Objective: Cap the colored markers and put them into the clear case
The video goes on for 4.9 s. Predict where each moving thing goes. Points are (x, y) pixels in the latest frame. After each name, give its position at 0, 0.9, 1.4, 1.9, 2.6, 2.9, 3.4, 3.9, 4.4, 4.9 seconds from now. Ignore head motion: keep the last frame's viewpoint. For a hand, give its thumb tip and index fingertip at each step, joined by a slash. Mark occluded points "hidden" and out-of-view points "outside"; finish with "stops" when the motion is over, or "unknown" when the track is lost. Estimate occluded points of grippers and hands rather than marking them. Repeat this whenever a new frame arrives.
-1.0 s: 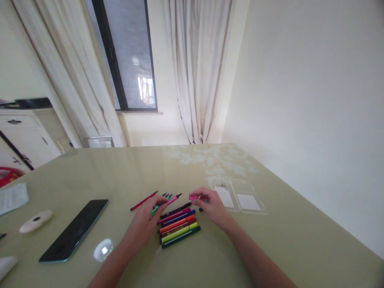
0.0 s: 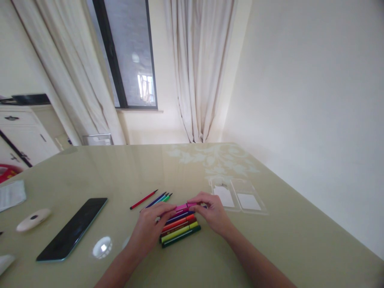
pink marker: (182, 207) (177, 207) (176, 200) stops
red marker: (144, 199) (144, 199) (149, 196) (176, 203) (181, 208) (180, 209) (177, 212) stops
bright green marker: (166, 198) (166, 198) (166, 198) (166, 198) (166, 198) (166, 198) (163, 203) (179, 204) (184, 206) (175, 209)
red marker cap: (203, 199) (203, 199) (202, 200) (196, 195) hidden hidden hidden hidden hidden hidden
left hand: (175, 210)/(179, 209) (166, 207)/(170, 208) (146, 198)/(146, 200) (165, 204)/(167, 202) (171, 208)/(175, 208) (169, 212)/(170, 212) (154, 204)/(155, 204) (166, 206)/(168, 205) (169, 206)/(172, 205) (162, 204)/(162, 207)
right hand: (189, 205)/(187, 204) (206, 197)/(202, 200) (203, 200)/(199, 202) (195, 198)/(193, 199) (192, 203)/(190, 204) (200, 195)/(195, 193) (198, 195)/(196, 195) (192, 198)/(191, 198) (190, 203)/(187, 204) (202, 205)/(201, 205)

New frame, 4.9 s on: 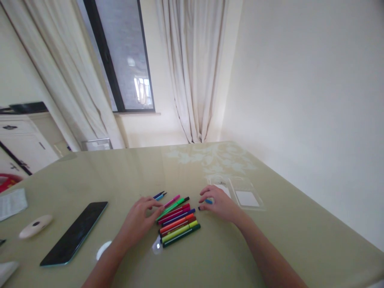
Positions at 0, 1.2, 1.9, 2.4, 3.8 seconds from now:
purple marker: (158, 195) (176, 202) (180, 203) (182, 207) hidden
light blue marker: (160, 198) (160, 198) (160, 198) (160, 198) (173, 206)
purple marker cap: (200, 208) (196, 196) hidden hidden hidden
light blue marker cap: (209, 202) (209, 202) (209, 202) (209, 202) (195, 199)
left hand: (161, 205)/(162, 207) (164, 205)/(169, 204) (171, 208)/(175, 207) (174, 210)/(178, 208) (168, 208)/(170, 206)
right hand: (201, 204)/(200, 204) (194, 198)/(193, 197) (192, 200)/(191, 199) stops

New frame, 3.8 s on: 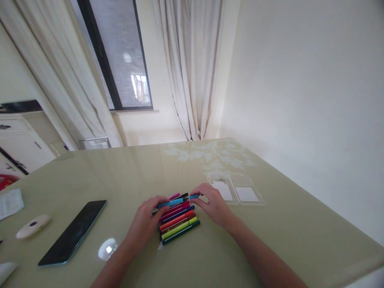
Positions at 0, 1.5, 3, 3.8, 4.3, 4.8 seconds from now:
light blue marker: (172, 203) (173, 201) (178, 203) (168, 194) (168, 199) (168, 199)
left hand: (168, 205)/(169, 203) (167, 203)/(168, 201) (171, 206)/(174, 202) (162, 199)/(164, 197) (156, 198)/(159, 197) (156, 199)/(162, 196)
right hand: (190, 199)/(190, 197) (191, 198)/(189, 196) (190, 200)/(186, 198) (200, 185)/(198, 180) (217, 178)/(214, 176) (222, 178)/(222, 175)

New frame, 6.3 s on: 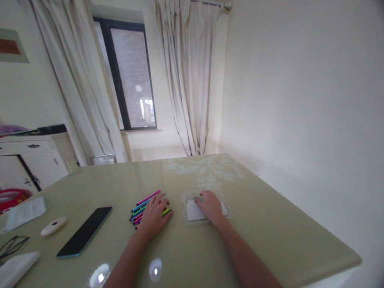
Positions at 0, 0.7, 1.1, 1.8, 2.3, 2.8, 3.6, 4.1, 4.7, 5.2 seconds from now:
dark green marker: hidden (169, 216) (176, 210) (189, 205) (187, 205) (186, 206) (181, 207) stops
yellow-green marker: (166, 212) (154, 217) (154, 217) (154, 217) (154, 217) (154, 217) (169, 216) (176, 215) (191, 200) (189, 208)
left hand: (170, 211)/(169, 205) (172, 194)/(175, 193) (173, 195)/(175, 193) (189, 220)/(190, 203) (190, 222)/(192, 209) (189, 222)/(193, 211) (173, 210)/(174, 213) (175, 196)/(175, 199) (187, 212)/(188, 206) (190, 225)/(194, 213)
right hand: (198, 199)/(200, 196) (196, 192)/(195, 192) (177, 207)/(178, 198) (190, 202)/(191, 198) (189, 202)/(189, 202) (190, 203)/(189, 206) (190, 205)/(187, 207) (180, 203)/(181, 209) (190, 196)/(192, 194) (191, 205)/(191, 205)

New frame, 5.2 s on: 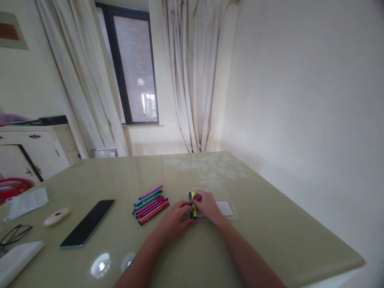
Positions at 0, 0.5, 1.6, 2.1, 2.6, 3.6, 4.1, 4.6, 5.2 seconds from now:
brown marker: (155, 214) (155, 214) (186, 211) (190, 203) (197, 203) (193, 202) stops
orange marker: (154, 212) (154, 212) (154, 212) (154, 212) (154, 212) (174, 207) (190, 195) (197, 174) (193, 182)
left hand: (192, 221)/(196, 210) (192, 216)/(195, 209) (178, 192)/(179, 193) (181, 195)/(182, 195) (192, 219)/(199, 211) (172, 205)/(173, 206) (182, 190)/(183, 190) (192, 216)/(198, 210) (195, 226)/(198, 208)
right hand: (193, 201)/(193, 201) (193, 199)/(193, 204) (181, 205)/(181, 206) (188, 198)/(187, 195) (196, 199)/(194, 198) (197, 195)/(197, 199) (187, 196)/(187, 200) (198, 189)/(198, 192) (195, 205)/(195, 203)

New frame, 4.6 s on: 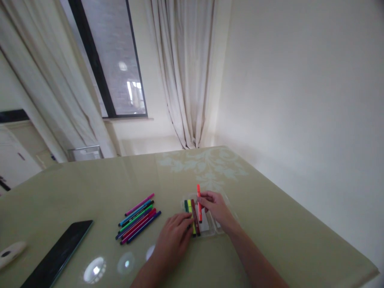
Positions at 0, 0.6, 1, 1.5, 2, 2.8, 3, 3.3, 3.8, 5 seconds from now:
orange marker: (199, 203) (193, 213) (194, 213) stops
dark blue marker: (144, 227) (144, 227) (144, 227) (131, 239) (180, 230) (200, 215) stops
magenta marker: (139, 228) (139, 228) (139, 228) (139, 228) (139, 228) (139, 228) (139, 228) (139, 228) (129, 240) (203, 215)
left hand: (191, 231)/(197, 223) (195, 243)/(197, 221) (194, 246)/(198, 228) (157, 219)/(162, 216) (173, 209)/(174, 205) (195, 243)/(201, 230) (194, 241)/(203, 231) (191, 241)/(204, 234) (155, 217)/(158, 216) (197, 245)/(203, 227)
right hand: (196, 199)/(196, 200) (193, 216)/(193, 213) (193, 217)/(195, 222) (194, 215)/(195, 219) (188, 211)/(187, 219) (198, 209)/(198, 207) (198, 212)/(196, 211) (199, 215)/(198, 218) (196, 212)/(195, 215) (201, 211)/(201, 206)

